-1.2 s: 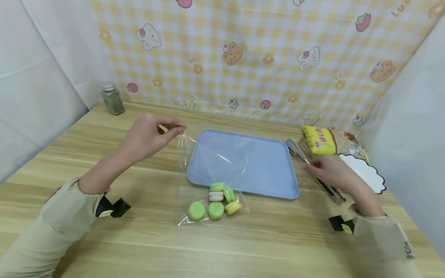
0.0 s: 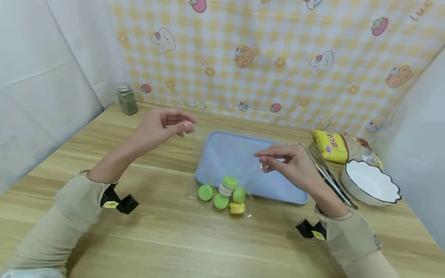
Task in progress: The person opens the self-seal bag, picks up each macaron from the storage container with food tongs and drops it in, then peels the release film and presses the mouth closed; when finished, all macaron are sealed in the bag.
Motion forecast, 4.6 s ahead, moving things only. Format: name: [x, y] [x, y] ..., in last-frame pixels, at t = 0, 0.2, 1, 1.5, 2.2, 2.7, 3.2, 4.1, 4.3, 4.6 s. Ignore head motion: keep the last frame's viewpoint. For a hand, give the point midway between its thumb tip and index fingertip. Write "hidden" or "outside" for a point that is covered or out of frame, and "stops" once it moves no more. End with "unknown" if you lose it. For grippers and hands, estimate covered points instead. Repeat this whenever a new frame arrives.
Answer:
clear self-seal bag of macarons: [226, 174] [227, 174] [229, 172] [230, 171] [232, 170] [234, 171] [235, 171] [231, 172] [228, 173] [228, 175]
left hand: [191, 125] [195, 136] [196, 133] [197, 132] [193, 140] [194, 139] [200, 143] [203, 138] stops
right hand: [257, 159] [258, 157] [269, 152] [269, 150] [278, 157] [280, 158] [277, 159] [226, 141] [206, 151] [204, 153]

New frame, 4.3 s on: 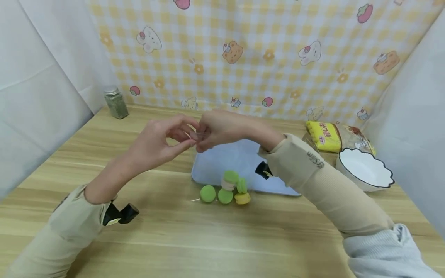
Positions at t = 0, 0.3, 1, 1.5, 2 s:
clear self-seal bag of macarons: [221, 170] [221, 172] [220, 172] [211, 171] [160, 157]
left hand: [193, 135] [193, 138] [188, 138] [166, 141] [134, 121]
right hand: [197, 149] [195, 152] [248, 157] [243, 163] [187, 138]

